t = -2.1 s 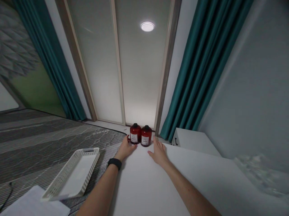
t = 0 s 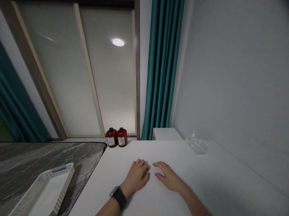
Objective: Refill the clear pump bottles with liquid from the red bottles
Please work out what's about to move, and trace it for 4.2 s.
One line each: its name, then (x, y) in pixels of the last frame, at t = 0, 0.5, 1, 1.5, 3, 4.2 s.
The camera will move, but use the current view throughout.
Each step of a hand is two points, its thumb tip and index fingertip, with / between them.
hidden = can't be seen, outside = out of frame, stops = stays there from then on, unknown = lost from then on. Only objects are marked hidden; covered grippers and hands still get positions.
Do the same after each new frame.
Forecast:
left hand: (147, 174)/(149, 172) (147, 174)/(149, 172) (147, 174)/(149, 172) (147, 174)/(149, 171) (148, 174)/(150, 172) (183, 142)/(184, 140)
right hand: (157, 174)/(152, 166) (157, 174)/(152, 166) (157, 174)/(152, 166) (158, 174)/(152, 166) (158, 170)/(153, 163) (200, 146)/(204, 143)

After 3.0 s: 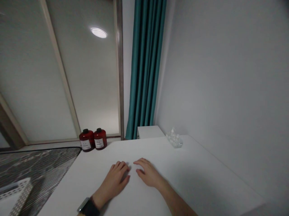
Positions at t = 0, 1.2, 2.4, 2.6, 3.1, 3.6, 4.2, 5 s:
clear square pump bottle: (172, 137) (172, 137) (158, 144) (148, 148) (124, 159) (119, 165) (122, 168) (124, 173)
clear square pump bottle: (177, 142) (179, 141) (164, 151) (157, 154) (133, 169) (132, 171) (152, 151) (152, 151)
white pump head with dip tube: hidden hidden (159, 138) (149, 142) (125, 152) (120, 155) (122, 159) (124, 164)
left hand: (127, 176)/(130, 173) (163, 140)/(165, 137) (160, 143)/(159, 140) (151, 148)/(150, 144) (125, 162)/(125, 156) (119, 166)/(120, 158) (119, 170)/(120, 159) (120, 180)/(123, 163)
right hand: (138, 170)/(133, 164) (178, 141)/(181, 138) (162, 156)/(163, 145) (155, 161)/(155, 149) (132, 179)/(132, 161) (131, 182)/(130, 163) (149, 154)/(153, 144) (141, 166)/(137, 162)

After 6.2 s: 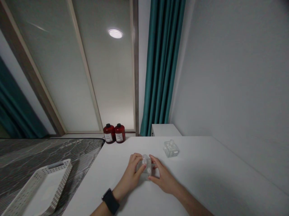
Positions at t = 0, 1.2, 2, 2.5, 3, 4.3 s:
red bottle with black cap and white label: (109, 134) (109, 134) (111, 134) (125, 149) (128, 150) (130, 157)
white pump head with dip tube: (145, 159) (146, 159) (146, 160) (146, 159) (147, 159) (152, 157)
left hand: (146, 163)/(147, 162) (141, 164)/(142, 156) (124, 126)/(119, 126) (129, 138)/(128, 138) (132, 149)/(133, 145) (132, 156)/(123, 142)
right hand: (151, 178)/(149, 156) (151, 176)/(151, 154) (152, 176)/(150, 155) (152, 176)/(150, 154) (151, 176)/(150, 154) (152, 169)/(155, 149)

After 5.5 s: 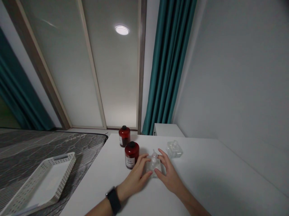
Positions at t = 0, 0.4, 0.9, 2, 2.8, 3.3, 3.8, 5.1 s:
white pump head with dip tube: (154, 157) (154, 157) (155, 158) (154, 158) (154, 158) (154, 158) (154, 158) (160, 153)
right hand: (156, 169)/(158, 150) (157, 167)/(155, 151) (153, 164)/(150, 150) (158, 165)/(155, 147) (153, 163)/(154, 157) (151, 165)/(154, 158) (152, 163)/(151, 158) (158, 155)/(156, 154)

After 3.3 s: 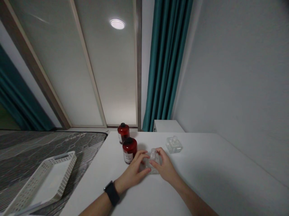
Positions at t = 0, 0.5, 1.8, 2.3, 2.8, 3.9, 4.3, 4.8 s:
white pump head with dip tube: (154, 154) (153, 154) (159, 149) (162, 148) (161, 147) (163, 147) stops
right hand: (150, 160)/(153, 154) (151, 159)/(150, 154) (157, 151)/(155, 150) (159, 149)/(158, 147) (159, 147)/(157, 149) unknown

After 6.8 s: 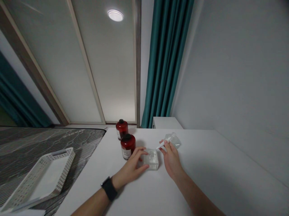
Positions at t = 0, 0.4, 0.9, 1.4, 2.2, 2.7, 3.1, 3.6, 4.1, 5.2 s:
white pump head with dip tube: (163, 144) (162, 143) (169, 141) (165, 143) (164, 141) (164, 142) (165, 143) (162, 145) (166, 142) (166, 143)
right hand: (165, 140)/(163, 142) (162, 142)/(159, 144) (167, 138)/(165, 141) (164, 145)/(162, 140) (163, 144)/(162, 139) (164, 144)/(163, 141) (165, 145)/(165, 140) (165, 148)/(165, 146) (168, 145)/(168, 144) (153, 162)/(152, 146)

